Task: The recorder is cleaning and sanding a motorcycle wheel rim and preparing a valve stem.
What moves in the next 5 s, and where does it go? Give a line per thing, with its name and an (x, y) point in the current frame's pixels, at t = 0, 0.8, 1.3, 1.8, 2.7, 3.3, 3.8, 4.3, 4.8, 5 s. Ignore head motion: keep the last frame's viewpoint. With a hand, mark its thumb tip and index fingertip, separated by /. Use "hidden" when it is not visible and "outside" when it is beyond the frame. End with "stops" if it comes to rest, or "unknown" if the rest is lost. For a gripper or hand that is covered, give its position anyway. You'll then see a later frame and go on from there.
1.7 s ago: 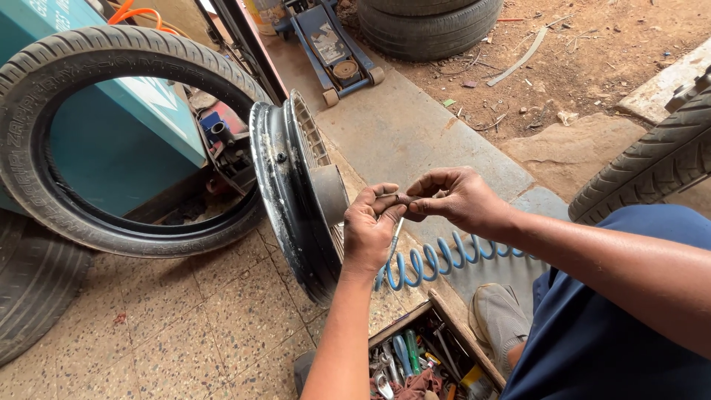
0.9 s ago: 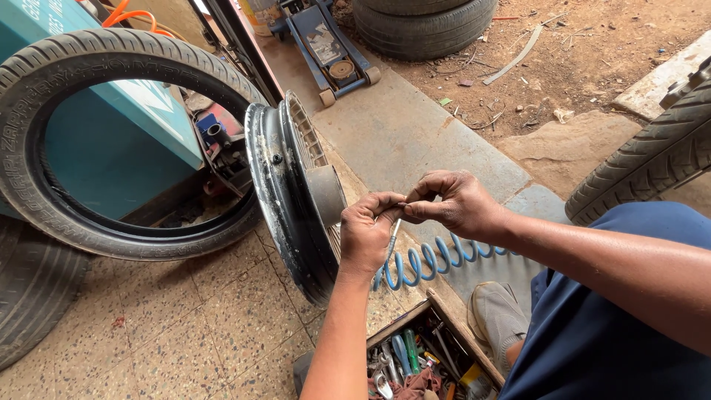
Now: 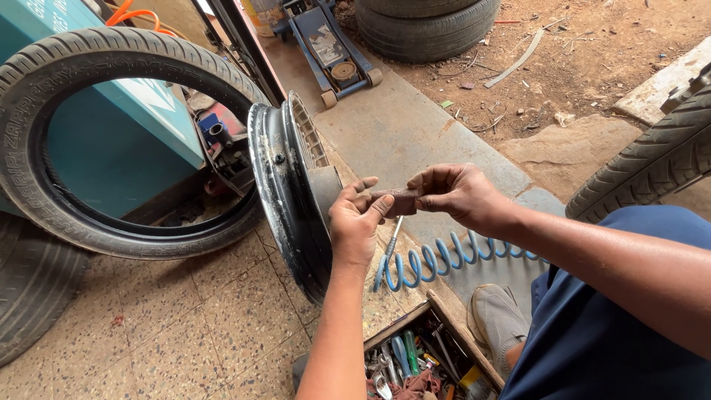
left hand: (390, 196)/(377, 179) (409, 207)/(408, 197) (418, 208)/(416, 195) (409, 203)/(385, 194) (408, 204)/(406, 197) (407, 206)/(409, 200) (407, 202)/(403, 193) (408, 205)/(403, 198) (414, 208)/(411, 197) (407, 205)/(403, 190)
right hand: (419, 201)/(411, 187) (415, 205)/(409, 201) (425, 189)/(424, 201) (415, 201)/(414, 195) (414, 202)/(413, 196) (415, 195)/(413, 201) (412, 203)/(410, 195) (414, 203)/(410, 205) (422, 173)/(416, 199) (418, 183)/(410, 191)

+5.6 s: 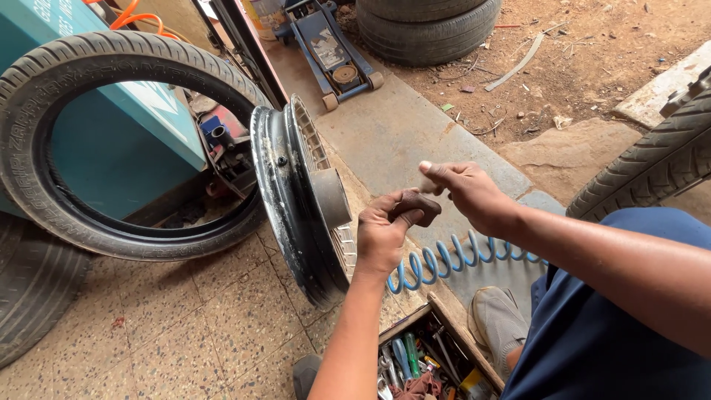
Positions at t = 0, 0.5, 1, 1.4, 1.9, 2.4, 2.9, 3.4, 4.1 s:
small brown sandpaper piece: (419, 206) (403, 199) (400, 200) (401, 200) (401, 199) (394, 197) (395, 200) stops
left hand: (422, 210)/(425, 198) (412, 207)/(405, 188) (411, 204)/(406, 200) (413, 204)/(409, 201) (412, 204)/(409, 200) (396, 203)/(389, 185) (401, 206)/(393, 190) (403, 208)/(397, 193) (405, 208)/(406, 198)
right hand: (426, 175)/(425, 192) (414, 207)/(410, 202) (414, 207)/(408, 203) (416, 205)/(411, 204) (419, 194)/(414, 205) (419, 202)/(410, 191) (417, 203)/(411, 195) (417, 205)/(415, 202) (415, 200)/(404, 194)

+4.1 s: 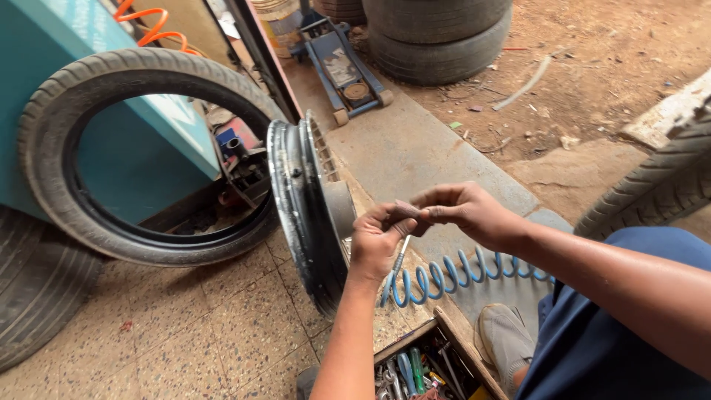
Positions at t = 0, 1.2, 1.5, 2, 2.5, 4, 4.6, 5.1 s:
small brown sandpaper piece: (409, 213) (404, 211) (409, 214) (415, 206) (412, 205) (406, 195) (392, 213) (362, 205)
black motorcycle wheel rim: (311, 217) (311, 217) (311, 217) (311, 217) (311, 217) (311, 217) (312, 222) (328, 227)
left hand: (415, 220)/(415, 210) (391, 210)/(387, 192) (397, 215)/(388, 189) (406, 209)/(408, 197) (408, 212)/(407, 198) (400, 204)/(399, 204) (293, 198)/(303, 207) (314, 223)/(320, 226)
right hand: (424, 212)/(414, 206) (421, 220)/(403, 188) (421, 212)/(413, 209) (419, 215)/(416, 212) (416, 214)/(407, 193) (413, 202)/(406, 198) (396, 216)/(391, 213) (366, 210)/(363, 207)

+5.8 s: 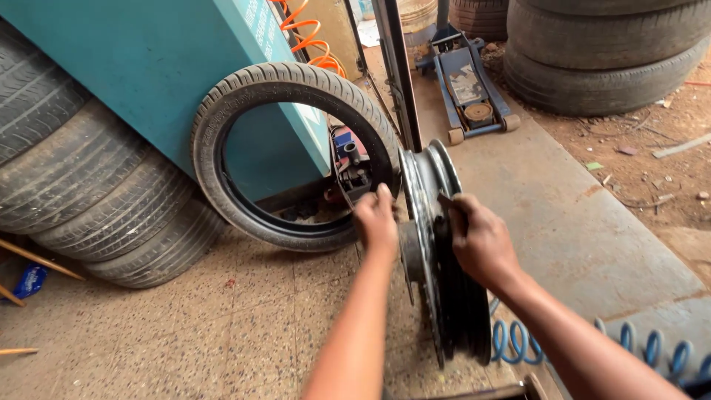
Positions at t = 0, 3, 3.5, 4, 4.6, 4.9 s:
small brown sandpaper piece: (448, 204) hidden hidden (514, 210) (465, 222) (476, 232)
black motorcycle wheel rim: (444, 253) hidden hidden (466, 212) (459, 261) (466, 267)
black motorcycle tire: (295, 158) (225, 164) (225, 164) (226, 164) (242, 174) (242, 174)
left hand: (387, 187)/(391, 206) (215, 108)/(227, 94) (210, 110)/(228, 94) (218, 115)/(237, 103) (334, 155)/(338, 166) (432, 210)/(438, 208)

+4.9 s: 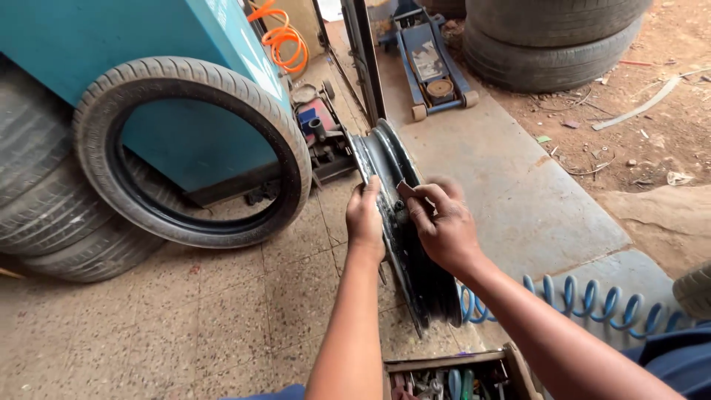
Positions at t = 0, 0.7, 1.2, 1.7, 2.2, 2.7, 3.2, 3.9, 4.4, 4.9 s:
small brown sandpaper piece: (405, 192) (394, 226) hidden hidden hidden hidden hidden hidden hidden hidden
left hand: (372, 178)/(379, 177) (355, 168)/(380, 168) (357, 184)/(372, 173) (360, 191)/(370, 179) (358, 188)/(374, 179) (356, 184)/(371, 175) (353, 186)/(369, 175) (349, 185)/(366, 177) (352, 189)/(366, 178) (349, 189)/(358, 175)
right hand: (413, 200)/(412, 188) (396, 232)/(403, 236) (395, 236)/(397, 232) (400, 245)/(395, 237) (389, 198)/(392, 199) (382, 196)/(391, 198) (404, 235)/(405, 233) (374, 182)/(380, 186) (376, 193)/(376, 186) (397, 231)/(400, 229)

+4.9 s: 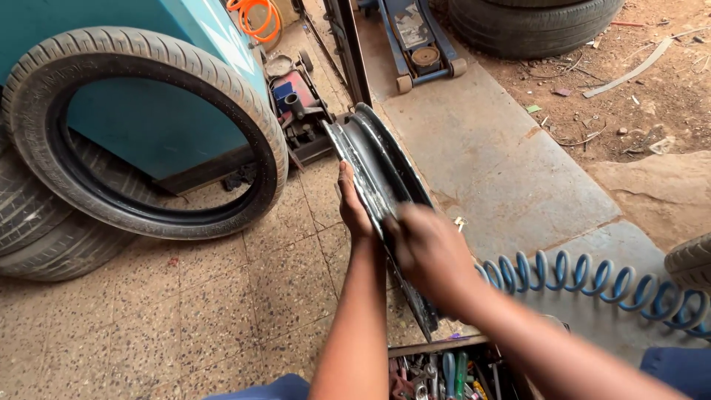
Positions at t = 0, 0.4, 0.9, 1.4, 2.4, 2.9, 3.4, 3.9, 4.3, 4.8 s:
small brown sandpaper piece: hidden hidden (384, 220) (383, 207) (382, 181) (376, 196) (376, 195) (377, 195) (398, 248) hidden
left hand: (338, 173)/(347, 156) (343, 171)/(349, 157) (338, 171)/(354, 160) (339, 168)/(359, 158) (339, 170)/(362, 161) (340, 171)/(353, 165) (338, 170)/(349, 162) (338, 169)/(355, 161) (339, 166)/(365, 157) (336, 169)/(350, 158)
right hand: (392, 221)/(395, 218) (380, 206)/(398, 218) (389, 224)/(390, 221) (397, 224)/(397, 218) (384, 181)/(388, 183) (385, 193)/(387, 198) (390, 200)/(390, 201) (391, 200)/(388, 198) (404, 255)/(407, 251) (376, 186)/(380, 191)

